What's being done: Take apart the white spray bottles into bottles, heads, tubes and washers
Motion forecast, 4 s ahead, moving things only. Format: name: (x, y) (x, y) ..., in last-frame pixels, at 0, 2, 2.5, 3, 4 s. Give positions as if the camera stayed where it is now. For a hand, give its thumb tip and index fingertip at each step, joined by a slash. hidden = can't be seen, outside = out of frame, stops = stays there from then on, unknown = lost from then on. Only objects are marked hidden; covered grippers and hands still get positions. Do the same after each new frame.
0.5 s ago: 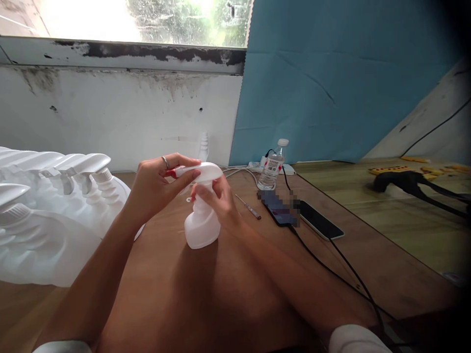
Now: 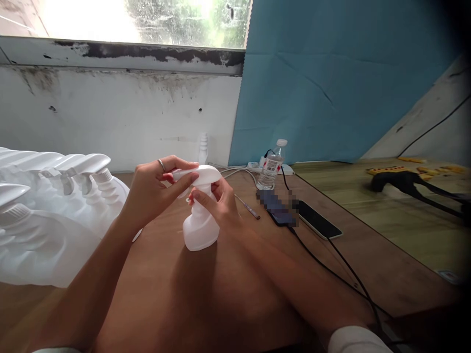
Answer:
white spray bottle with trigger head: (201, 221) (81, 243) stops
white trigger spray head: hidden (215, 200) (207, 207) (204, 231) (204, 228)
small white washer: (188, 201) (188, 201) (188, 201) (188, 201) (202, 225)
left hand: (197, 177)/(195, 169) (145, 275)/(131, 294) (206, 226)/(206, 208) (211, 237)/(209, 229) (208, 233)/(209, 227)
right hand: (196, 193)/(199, 183) (227, 213)/(221, 209) (216, 221)/(207, 212) (195, 204)/(187, 199) (204, 230)/(203, 221)

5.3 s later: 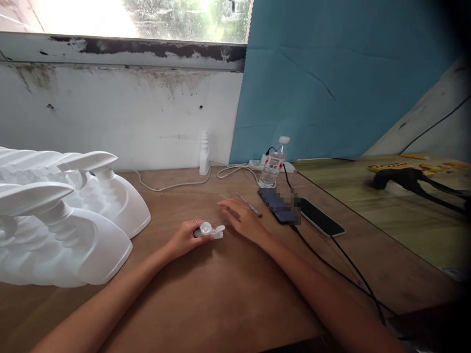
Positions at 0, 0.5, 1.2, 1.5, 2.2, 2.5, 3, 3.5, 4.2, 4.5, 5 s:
thin white dip tube: (227, 198) (235, 204) (213, 194) (218, 193) (210, 201) (213, 201) (209, 205) (210, 204) (206, 209) (187, 238) (201, 181)
left hand: (214, 237)/(212, 231) (215, 237)/(214, 230) (215, 238)/(210, 234) (215, 238)/(211, 235) (214, 238)/(211, 234) (214, 238)/(212, 233) (214, 238)/(211, 234) (214, 238)/(211, 234) (214, 237)/(210, 235) (213, 237)/(209, 236) (198, 191)/(201, 193)
right hand: (225, 212)/(218, 209) (235, 203)/(235, 205) (220, 207)/(215, 208) (219, 207)/(214, 208) (211, 220)/(212, 226) (211, 220)/(211, 226) (208, 222)/(209, 227) (209, 218)/(209, 224) (209, 220)/(209, 227) (205, 221)/(207, 229) (210, 228)/(207, 211)

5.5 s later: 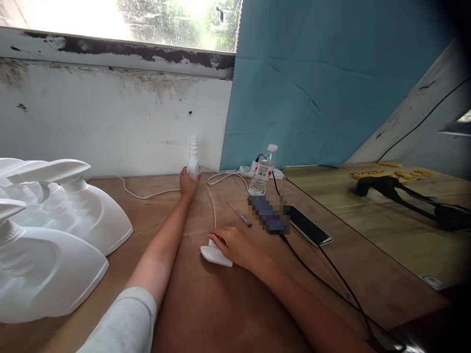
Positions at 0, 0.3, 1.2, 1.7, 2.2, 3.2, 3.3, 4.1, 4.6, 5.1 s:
white ribbed-neck bottle body: (194, 160) (190, 159) (192, 206) (193, 206) (198, 213) (190, 226) (187, 225) (186, 230) stops
white trigger spray head: (215, 255) (206, 260) (443, 102) (434, 104) (208, 161) (193, 172) (190, 170) (189, 174) stops
thin white dip tube: (213, 206) (219, 209) (284, 145) (287, 147) hidden hidden hidden hidden hidden hidden
left hand: (198, 175)/(187, 168) (192, 176)/(189, 173) (182, 227)/(180, 212) (183, 227)/(181, 212) (187, 233)/(190, 219) (185, 168)/(183, 163) (183, 169)/(183, 165) (180, 174)/(179, 172) (182, 176)/(180, 172) (157, 182)/(179, 189)
right hand: (212, 236)/(210, 241) (221, 245)/(200, 240) (398, 110)/(374, 122) (388, 108)/(384, 116) (204, 179)/(208, 164) (184, 189)/(189, 176) (183, 189)/(188, 176) (184, 192)/(183, 183) (173, 194)/(186, 179) (173, 195)/(183, 190)

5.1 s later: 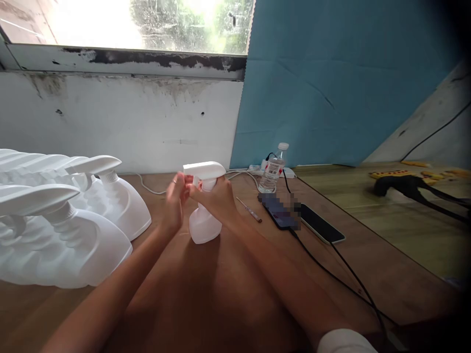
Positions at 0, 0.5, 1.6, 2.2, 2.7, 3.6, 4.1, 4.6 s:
white ribbed-neck bottle body: (205, 221) (180, 216) (145, 213) (145, 213) (145, 213) (142, 217) (215, 206) (211, 220)
white trigger spray head: (205, 172) (169, 177) (121, 171) (121, 171) (121, 171) (124, 172) (257, 171) (252, 193)
left hand: (180, 176)/(197, 183) (175, 245)/(167, 223) (203, 256)/(207, 255) (181, 209)/(180, 227) (196, 224)/(207, 208) (206, 236)/(207, 242) (201, 226)/(193, 215) (189, 218)/(198, 226)
right hand: (192, 188)/(201, 184) (177, 224)/(187, 204) (198, 205)/(194, 204) (212, 195)/(196, 196) (216, 194)/(196, 196) (128, 197)/(132, 179) (247, 179)/(246, 178) (249, 198)/(244, 196)

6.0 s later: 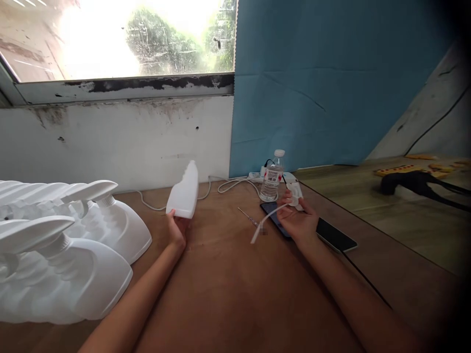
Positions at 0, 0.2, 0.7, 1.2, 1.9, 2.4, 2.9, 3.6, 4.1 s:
white ribbed-neck bottle body: (184, 192) (181, 178) (200, 169) stops
white trigger spray head: (293, 191) (267, 200) (237, 214) (230, 211) (211, 226) (205, 224) (202, 229) stops
thin white dip tube: (265, 218) (241, 245) (243, 260) (252, 258) (258, 270) (254, 216) (283, 246) stops
small screwdriver: (250, 219) (250, 219) (250, 219) (250, 219) (250, 219) (250, 219) (249, 215) (225, 236) (225, 240)
left hand: (174, 209)/(181, 207) (190, 195)/(184, 195) (207, 186)/(198, 186) (212, 186)/(201, 183) (214, 220)/(212, 218) (205, 215)/(203, 217) (202, 212)/(201, 221) (202, 212)/(199, 221) (206, 215)/(201, 222)
right hand: (293, 200)/(293, 195) (269, 209)/(263, 202) (239, 220)/(234, 219) (237, 217)/(239, 222) (222, 223)/(221, 224) (258, 209)/(253, 207) (257, 217)/(256, 219) (228, 238)/(227, 242) (226, 240)/(228, 247)

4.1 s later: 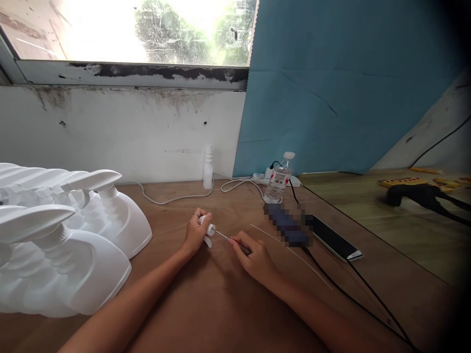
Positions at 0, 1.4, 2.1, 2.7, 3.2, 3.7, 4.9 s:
small screwdriver: (234, 242) (233, 236) (225, 246) (223, 241) (230, 246) (232, 246) (235, 222)
right hand: (231, 241)/(233, 248) (236, 228)/(246, 238) (225, 251)/(216, 235) (228, 250)/(217, 232) (232, 252)/(220, 235) (234, 252)/(221, 238) (243, 226)/(235, 220)

